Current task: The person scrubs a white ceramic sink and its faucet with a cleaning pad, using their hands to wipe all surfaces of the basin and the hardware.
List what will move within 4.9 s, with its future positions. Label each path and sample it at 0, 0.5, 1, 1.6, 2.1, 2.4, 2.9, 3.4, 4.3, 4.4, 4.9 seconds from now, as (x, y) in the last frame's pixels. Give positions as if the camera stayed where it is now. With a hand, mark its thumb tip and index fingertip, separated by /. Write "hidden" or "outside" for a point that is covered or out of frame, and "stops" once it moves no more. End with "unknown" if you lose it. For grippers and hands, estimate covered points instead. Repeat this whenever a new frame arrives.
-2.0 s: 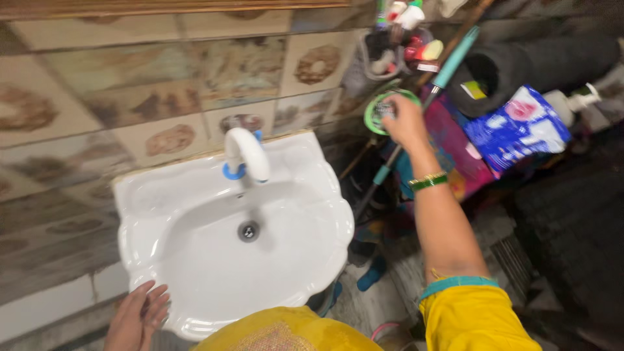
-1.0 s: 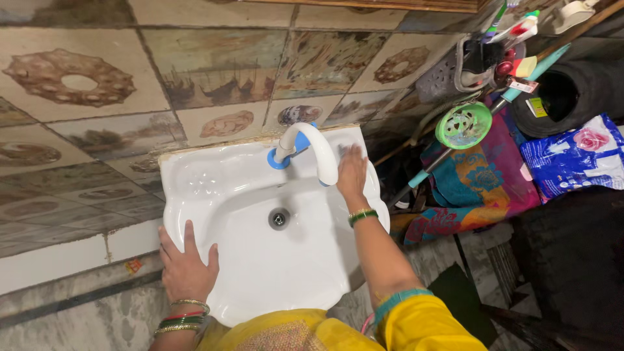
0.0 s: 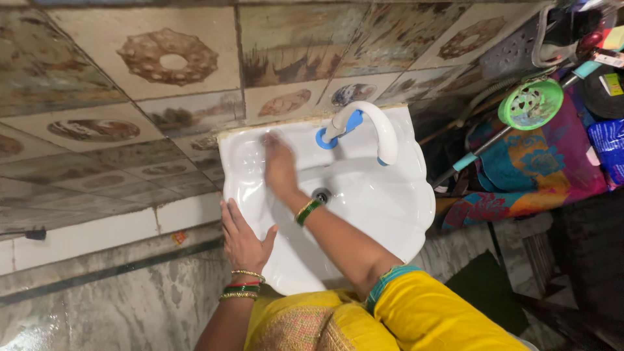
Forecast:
grey scrubbing pad: (267, 141) (249, 169) (354, 209) (375, 199) (389, 197) (277, 223) (359, 176) (350, 178) (314, 157) (299, 164) (346, 153)
left hand: (277, 227)/(227, 201) (273, 237)/(221, 209) (280, 239)/(233, 207) (284, 229)/(247, 203) (281, 228)/(249, 204) (284, 229)/(252, 205) (285, 228)/(252, 204) (282, 229)/(249, 205) stops
right hand: (266, 149)/(265, 133) (259, 189)/(241, 170) (359, 226)/(345, 208) (363, 225)/(372, 200) (378, 220)/(383, 193) (283, 248)/(285, 219) (362, 187)/(365, 176) (350, 187)/(350, 180) (320, 174)/(322, 157) (309, 180)/(309, 159) (352, 168)/(358, 140)

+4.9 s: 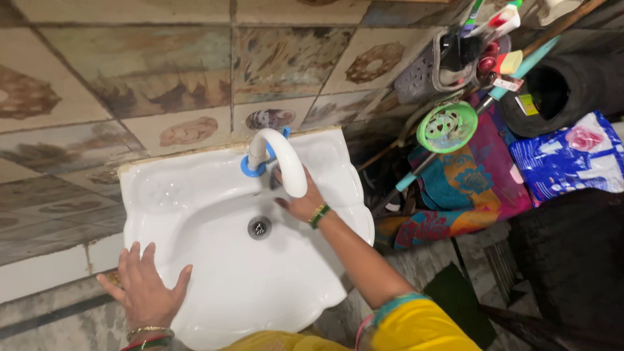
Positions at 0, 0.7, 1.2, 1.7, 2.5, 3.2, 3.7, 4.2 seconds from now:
grey scrubbing pad: (277, 177) (337, 170) (291, 234) (305, 228) (191, 265) (145, 257) (316, 274) (332, 247)
left hand: (190, 269)/(151, 247) (192, 268)/(155, 247) (189, 275)/(150, 248) (187, 280)/(146, 252) (183, 288)/(142, 254) (79, 287)/(114, 254) (168, 278)/(143, 259) (190, 267)/(165, 235)
right hand: (285, 194)/(289, 163) (322, 192)/(333, 167) (278, 259)/(286, 233) (293, 252)/(306, 224) (191, 294)/(197, 256) (157, 294)/(147, 260) (308, 296)/(303, 280) (332, 249)/(336, 244)

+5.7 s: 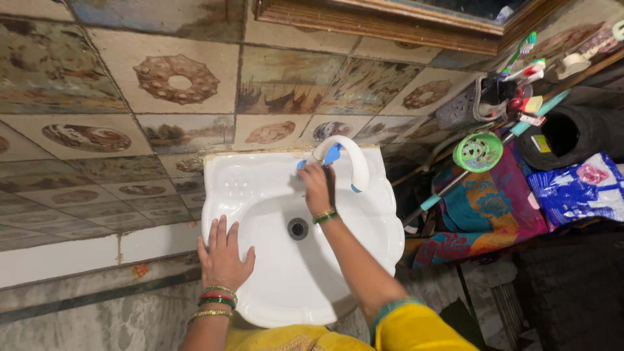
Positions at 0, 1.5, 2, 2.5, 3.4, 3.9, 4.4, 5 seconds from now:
grey scrubbing pad: (303, 174) (296, 186) (243, 191) (211, 205) (307, 217) (280, 226) (295, 198) (334, 200)
left hand: (249, 249)/(233, 222) (252, 252)/(235, 228) (258, 253)/(230, 223) (260, 256)/(217, 221) (261, 259)/(221, 217) (265, 257)/(229, 217) stops
right hand: (312, 178)/(307, 165) (310, 196)/(311, 185) (258, 210)/(258, 186) (227, 226)/(213, 200) (290, 234)/(307, 212) (288, 228)/(290, 218) (303, 214)/(307, 200) (330, 191)/(331, 175)

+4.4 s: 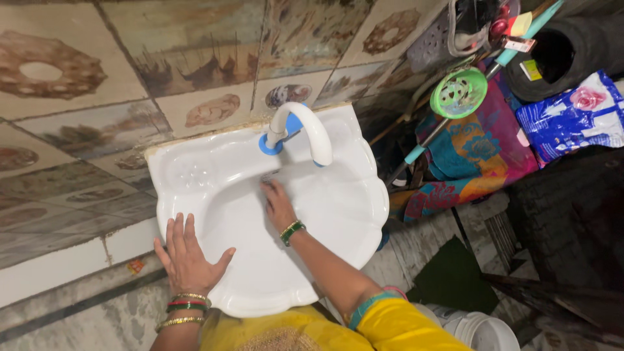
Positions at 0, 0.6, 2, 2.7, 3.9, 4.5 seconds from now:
grey scrubbing pad: (268, 179) (303, 178) (298, 127) (307, 145) (212, 188) (202, 238)
left hand: (233, 251)/(188, 216) (234, 251)/(189, 217) (230, 249)/(187, 220) (228, 249)/(186, 220) (227, 251)/(185, 221) (229, 256)/(175, 222)
right hand: (280, 194)/(282, 179) (298, 169)/(296, 151) (305, 135)/(297, 122) (307, 156)/(307, 138) (221, 221)/(214, 191) (204, 267)/(179, 251)

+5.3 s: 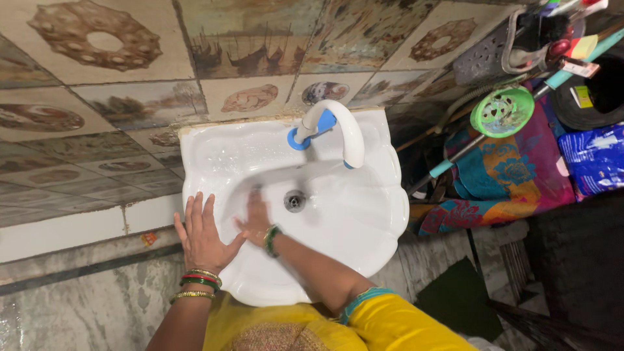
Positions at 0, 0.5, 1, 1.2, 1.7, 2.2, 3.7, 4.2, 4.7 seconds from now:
grey scrubbing pad: (256, 191) (294, 198) (348, 208) (246, 249) (383, 167) (347, 127) (190, 157) (202, 183) (342, 216)
left hand: (246, 233)/(209, 196) (248, 230)/(211, 194) (244, 227)/(209, 194) (241, 224)/(206, 195) (230, 229)/(185, 208) (229, 236)/(184, 215) (181, 229)/(172, 214) (162, 228)/(166, 208) (227, 225)/(205, 192)
right hand: (240, 219)/(259, 190) (276, 228)/(288, 199) (326, 243)/(333, 220) (256, 281)/(250, 254) (370, 193)/(375, 169) (330, 149)/(340, 130) (194, 198)/(191, 165) (211, 225)/(196, 202) (330, 246)/(331, 218)

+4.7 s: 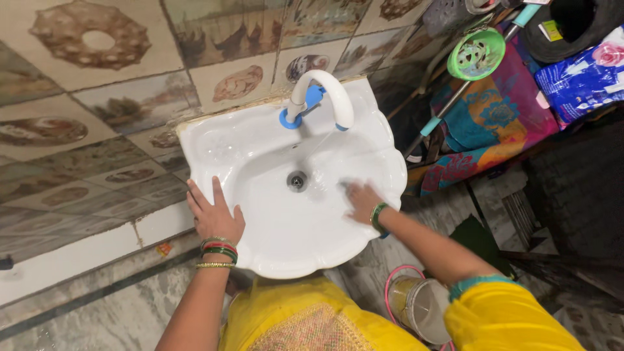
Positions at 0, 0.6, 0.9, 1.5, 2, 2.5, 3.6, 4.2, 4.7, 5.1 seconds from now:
grey scrubbing pad: (347, 185) (331, 155) (263, 228) (354, 209) (312, 117) (287, 133) (224, 157) (224, 157) (204, 154) (226, 198)
left hand: (238, 207)/(212, 177) (236, 202)/(217, 174) (240, 202)/(221, 174) (235, 202)/(216, 173) (235, 202)/(216, 174) (236, 202)/(217, 174) (235, 205)/(216, 176) (230, 201)/(203, 181) (241, 200)/(197, 177) (246, 214)/(202, 182)
right hand: (340, 216)/(337, 190) (313, 187)/(325, 158) (276, 262)/(271, 232) (354, 234)/(358, 211) (307, 135)/(322, 108) (264, 159)/(284, 130) (353, 66)/(330, 75) (277, 150)/(273, 144) (211, 185)/(199, 156) (240, 222)/(220, 203)

